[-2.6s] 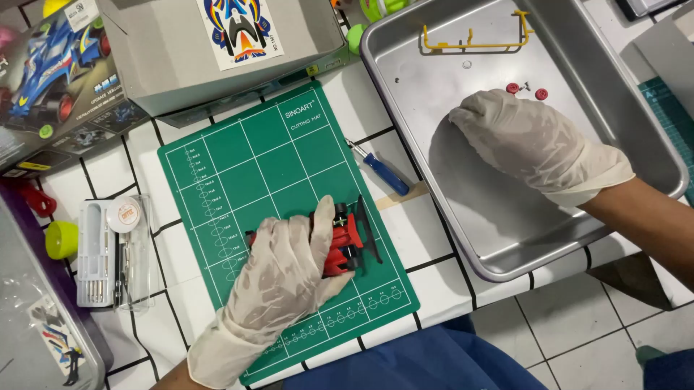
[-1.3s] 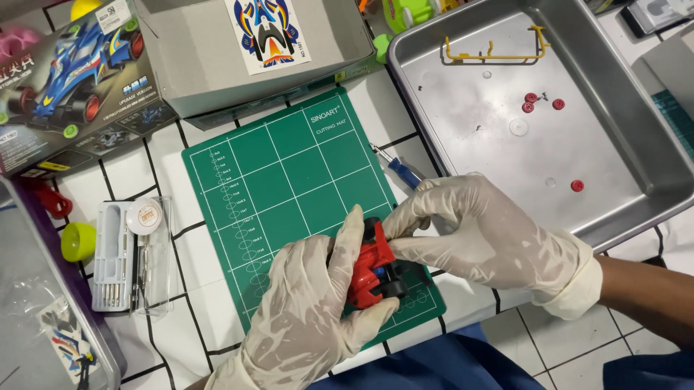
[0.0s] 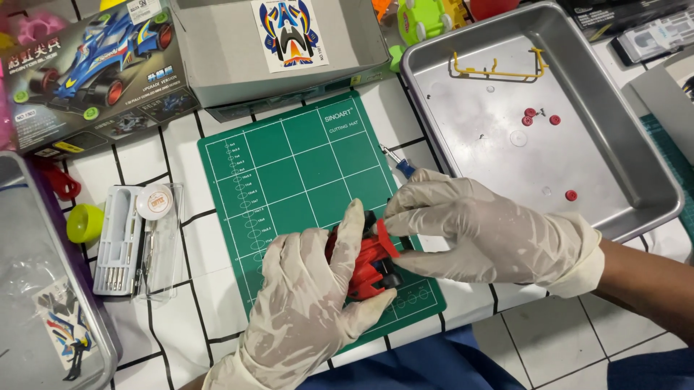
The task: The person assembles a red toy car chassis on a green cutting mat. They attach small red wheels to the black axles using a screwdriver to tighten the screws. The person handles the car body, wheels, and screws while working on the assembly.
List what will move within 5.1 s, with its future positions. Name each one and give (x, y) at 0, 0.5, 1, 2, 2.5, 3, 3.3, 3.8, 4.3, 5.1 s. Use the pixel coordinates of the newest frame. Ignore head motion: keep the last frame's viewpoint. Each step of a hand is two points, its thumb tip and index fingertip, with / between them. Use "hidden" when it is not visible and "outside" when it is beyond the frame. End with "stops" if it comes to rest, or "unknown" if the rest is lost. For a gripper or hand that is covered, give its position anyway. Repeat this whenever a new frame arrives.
red toy car: (360, 263) (353, 262) (354, 262) (336, 230) (317, 237) (308, 237) (310, 237) (313, 235) (311, 236) (317, 244)
small red wheel: (570, 195) (570, 195) (570, 195) (571, 197) (481, 219) (377, 245) (375, 245) (377, 241) (379, 243) (387, 233)
left hand: (396, 293)/(356, 208) (376, 313)/(338, 207) (380, 303)/(340, 206) (361, 270)/(314, 192) (313, 274)/(277, 207) (312, 269)/(270, 207) (316, 270)/(268, 207) (317, 268)/(274, 207) (316, 267)/(274, 209) (317, 275)/(270, 210)
right hand: (396, 265)/(375, 238) (383, 262)/(385, 243) (385, 257)/(377, 242) (572, 206)/(562, 181) (546, 227)/(527, 213) (383, 256)/(380, 233) (377, 249)/(372, 232) (377, 244)/(374, 228) (377, 253)/(375, 229) (567, 116)/(563, 88)

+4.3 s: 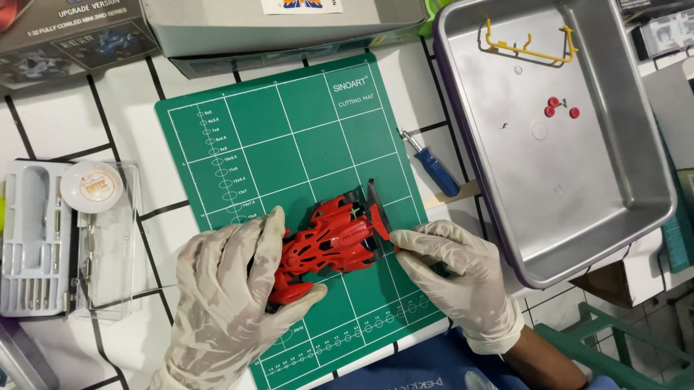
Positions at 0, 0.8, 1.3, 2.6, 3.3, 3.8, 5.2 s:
red toy car: (323, 245) (329, 252) (296, 261) (368, 297) (360, 283) (356, 283) (354, 280)
small red wheel: (397, 249) (406, 237) (406, 237) (362, 211) (384, 207) (380, 212) (375, 216)
left hand: (327, 279)/(277, 212) (326, 287)/(273, 214) (307, 319)/(253, 250) (384, 241)/(352, 244) (371, 239)/(370, 209) (365, 240)/(371, 212) (359, 224)/(380, 208)
right hand: (395, 261)/(400, 238) (601, 115)/(603, 83) (572, 109)/(558, 79) (450, 240)/(456, 212) (398, 213)/(398, 194) (385, 209)/(384, 192) (376, 224)/(385, 185)

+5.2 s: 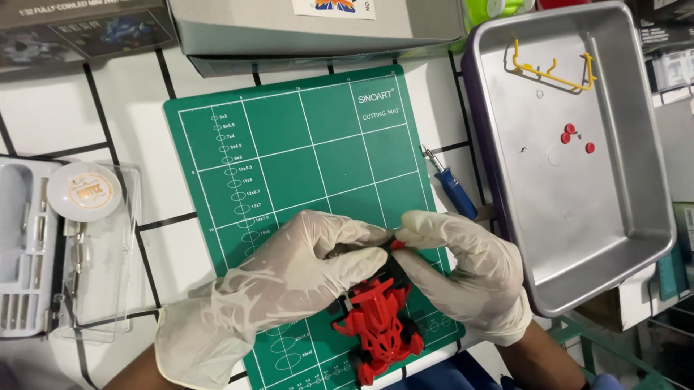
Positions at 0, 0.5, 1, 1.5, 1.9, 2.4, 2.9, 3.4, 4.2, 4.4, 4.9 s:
red toy car: (377, 317) (382, 329) (381, 311) (384, 300) (379, 300) (381, 297) (380, 301) stops
small red wheel: (397, 245) (397, 247) (385, 250) (389, 246) (383, 242) (390, 237) (398, 234) (402, 233) (396, 231) (396, 231) (402, 234)
left hand: (386, 259)/(405, 238) (406, 261)/(407, 272) (398, 248)/(407, 252) (397, 243)/(411, 234) (389, 241)/(399, 244) (391, 236)/(400, 224) (390, 234)/(395, 232) (390, 231)/(394, 238) (390, 229)/(397, 236) (390, 229)/(399, 234) (390, 235)/(403, 239)
right hand: (398, 254)/(414, 216) (407, 261)/(418, 233) (401, 248)/(404, 220) (405, 247)/(411, 206) (423, 246)/(414, 222) (427, 232)/(426, 226) (419, 233)/(431, 225) (416, 223)/(409, 212) (419, 220)/(420, 211) (415, 217)/(414, 204) (417, 234)/(419, 218)

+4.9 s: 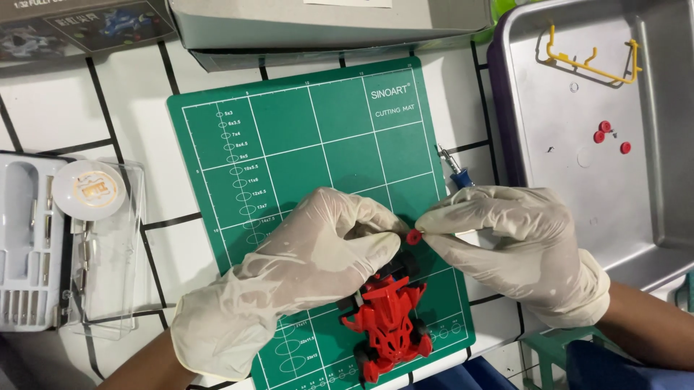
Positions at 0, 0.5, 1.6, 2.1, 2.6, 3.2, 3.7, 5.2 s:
red toy car: (387, 315) (419, 292) (428, 295) (386, 339) (396, 332) (415, 327) (424, 327) (423, 329)
small red wheel: (413, 236) (414, 219) (418, 226) (400, 267) (393, 257) (401, 257) (401, 269) (403, 263)
left hand: (400, 243)/(414, 247) (404, 238)/(408, 238) (409, 245)/(424, 238) (389, 274)/(404, 278) (385, 271)/(401, 270) (397, 285)/(392, 281) (397, 306)/(397, 285) (400, 298)/(393, 277)
right hand: (428, 244)/(432, 228) (447, 217)/(481, 239) (429, 211)/(438, 211) (420, 225)/(413, 183) (396, 231)/(381, 201) (429, 255)/(454, 224) (428, 269)/(482, 235) (425, 264)/(417, 242)

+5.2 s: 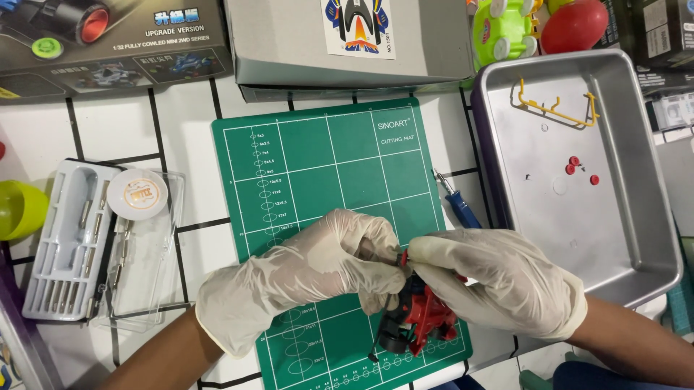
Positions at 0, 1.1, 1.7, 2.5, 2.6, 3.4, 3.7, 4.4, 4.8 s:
red toy car: (421, 312) (420, 304) (423, 301) (422, 305) (423, 303) (420, 313) (420, 295) (434, 313) (437, 322)
small red wheel: (403, 259) (405, 245) (405, 239) (402, 238) (404, 238) (407, 239) (408, 221) (412, 256) (423, 277)
blue-handled screwdriver: (460, 206) (460, 206) (460, 206) (460, 206) (460, 206) (444, 203) (527, 239) (523, 298) (528, 331)
left hand: (401, 283)/(395, 271) (405, 269)/(391, 264) (403, 257)/(389, 259) (405, 256)/(390, 260) (405, 257)/(394, 260) (407, 255)/(411, 247) (405, 242)/(410, 238) (409, 273)/(416, 262) (414, 290)/(419, 271)
right hand: (423, 264)/(415, 241) (420, 258)/(436, 213) (416, 254)/(427, 210) (415, 247)/(453, 218) (420, 243)/(445, 211) (440, 214)/(454, 198) (520, 244)/(499, 205) (489, 301)/(511, 268) (506, 331)/(516, 292)

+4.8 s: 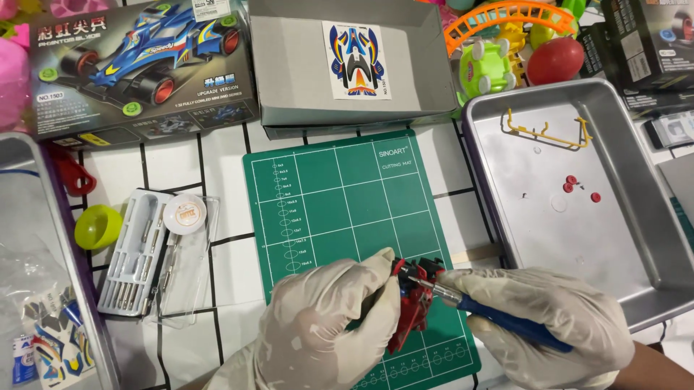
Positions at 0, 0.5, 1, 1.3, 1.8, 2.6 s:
blue-handled screwdriver: (493, 314) (493, 306) (488, 296) (488, 301) (466, 313) (466, 316)
left hand: (393, 278)/(393, 260) (387, 285)/(392, 256) (385, 276)/(388, 270) (384, 280)/(387, 283) (384, 314)/(372, 303) (381, 269)/(372, 315)
right hand: (469, 311)/(476, 277) (478, 306)/(465, 266) (466, 282)/(466, 265) (457, 302)/(461, 274) (472, 314)/(457, 271) (456, 327)/(455, 279)

